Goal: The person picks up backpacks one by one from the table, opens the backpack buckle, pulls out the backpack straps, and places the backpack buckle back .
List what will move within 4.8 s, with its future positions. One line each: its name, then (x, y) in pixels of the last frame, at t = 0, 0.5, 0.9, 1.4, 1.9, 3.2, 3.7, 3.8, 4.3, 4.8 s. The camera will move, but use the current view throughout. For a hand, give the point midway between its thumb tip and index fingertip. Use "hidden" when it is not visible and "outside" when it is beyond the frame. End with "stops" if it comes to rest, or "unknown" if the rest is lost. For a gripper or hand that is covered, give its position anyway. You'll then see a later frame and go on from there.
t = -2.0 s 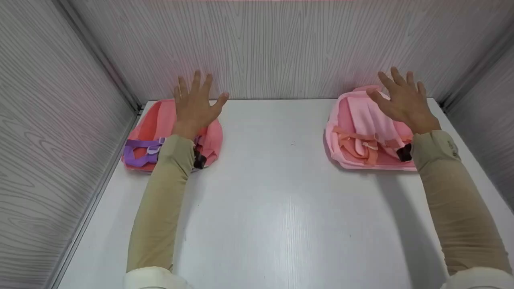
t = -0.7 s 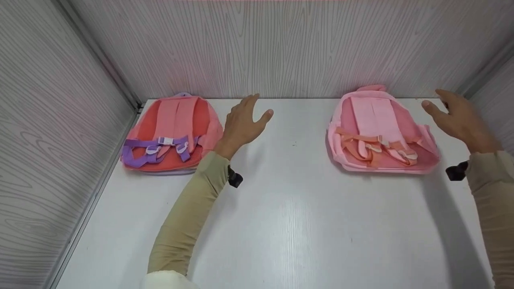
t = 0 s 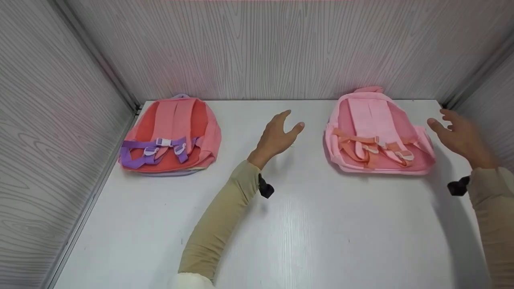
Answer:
light pink backpack with orange straps: (376, 134) (376, 134) (376, 134) (376, 134) (374, 134) (353, 139) (344, 139) (342, 140) (331, 143) (324, 144)
left hand: (292, 113) (309, 124) (323, 133) (331, 138) (329, 139) (308, 143) (300, 144) (298, 145) (288, 151) (279, 154)
right hand: (432, 111) (429, 122) (426, 134) (424, 138) (421, 139) (396, 143) (387, 144) (385, 145) (371, 150) (362, 153)

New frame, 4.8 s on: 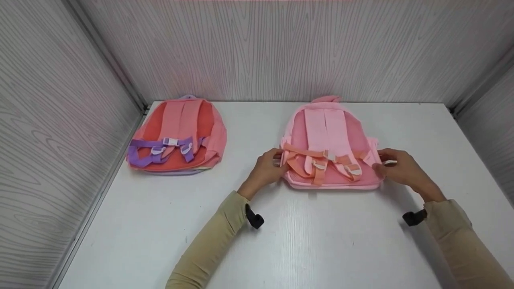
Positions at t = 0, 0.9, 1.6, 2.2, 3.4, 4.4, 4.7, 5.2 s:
light pink backpack with orange straps: (328, 146) (313, 149) (307, 151) (296, 151) (290, 151) stops
left hand: (284, 155) (268, 160) (260, 162) (249, 162) (247, 150) (279, 152) (283, 153) (283, 156)
right hand: (368, 156) (351, 162) (344, 165) (333, 165) (327, 152) (294, 157) (287, 160) (285, 161)

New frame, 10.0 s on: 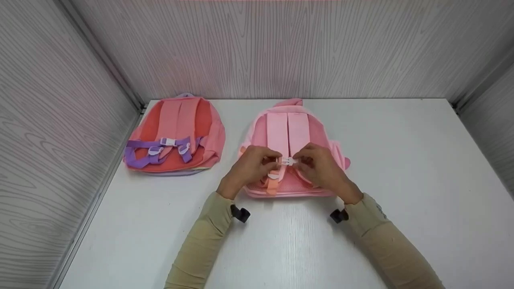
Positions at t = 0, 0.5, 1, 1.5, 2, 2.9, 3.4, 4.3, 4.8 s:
right hand: (289, 160) (288, 163) (287, 164) (287, 164) (285, 160) (278, 159) (280, 157) stops

